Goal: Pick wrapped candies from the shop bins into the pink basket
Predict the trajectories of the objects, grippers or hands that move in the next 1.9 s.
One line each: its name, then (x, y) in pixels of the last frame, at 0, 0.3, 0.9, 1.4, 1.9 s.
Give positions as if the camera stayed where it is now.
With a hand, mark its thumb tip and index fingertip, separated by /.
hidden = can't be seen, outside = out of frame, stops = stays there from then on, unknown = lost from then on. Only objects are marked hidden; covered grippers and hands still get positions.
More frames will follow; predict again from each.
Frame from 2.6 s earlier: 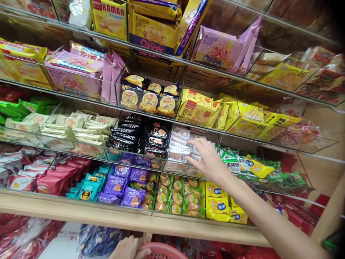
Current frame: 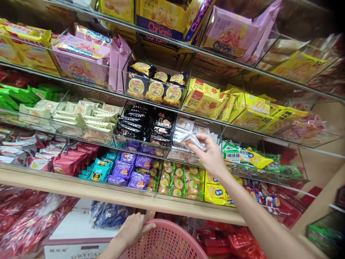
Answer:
pink plastic basket: (164, 242) (164, 245) outside outside outside
bunch of white wrapped snacks: (193, 142) (194, 142) (207, 181) outside outside
left hand: (155, 223)/(145, 226) (154, 223)/(145, 226) (129, 248)/(136, 236) (139, 228)/(145, 218) (141, 222)/(145, 212)
right hand: (191, 145)/(194, 137) (192, 145)/(195, 138) (208, 187)/(211, 174) outside/(170, 252) outside

